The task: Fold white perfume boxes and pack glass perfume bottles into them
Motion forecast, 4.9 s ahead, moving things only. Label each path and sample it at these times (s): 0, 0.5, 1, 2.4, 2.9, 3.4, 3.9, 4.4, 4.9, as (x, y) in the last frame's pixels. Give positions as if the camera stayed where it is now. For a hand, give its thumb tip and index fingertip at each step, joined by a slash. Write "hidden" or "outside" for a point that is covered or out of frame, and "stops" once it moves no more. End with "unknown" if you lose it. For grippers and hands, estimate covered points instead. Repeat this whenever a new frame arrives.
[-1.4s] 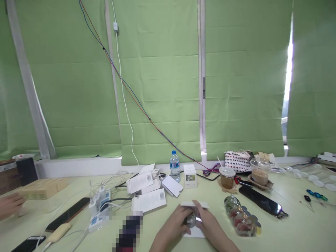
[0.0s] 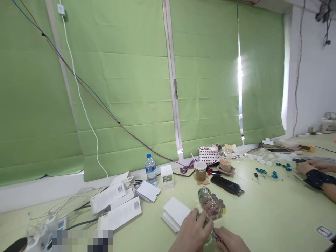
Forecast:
round glass perfume bottle: (209, 239) (220, 243) (224, 239) (214, 215) (216, 219) (216, 221) (217, 224) (216, 222) (216, 220)
dark metallic perfume cap: (217, 237) hidden hidden hidden hidden (233, 228) (233, 230) (227, 230) (226, 213)
left hand: (202, 241)/(212, 223) (215, 243)/(216, 234) (224, 251)/(218, 243) (215, 223)/(209, 208) (226, 231)/(227, 219) (235, 245)/(228, 231) (232, 237)/(228, 233) (226, 239)/(226, 235) (190, 237)/(190, 216)

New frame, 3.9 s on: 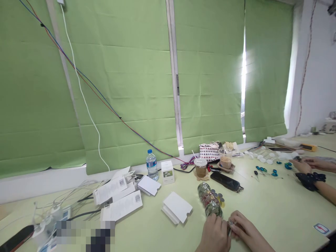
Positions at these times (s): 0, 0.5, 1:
dark metallic perfume cap: (231, 224) (225, 224) (224, 208)
left hand: (229, 231)/(226, 227) (223, 232)/(223, 228) (188, 229)/(189, 209)
right hand: (229, 222)/(231, 231) (227, 224)/(219, 221) (231, 211)/(225, 204)

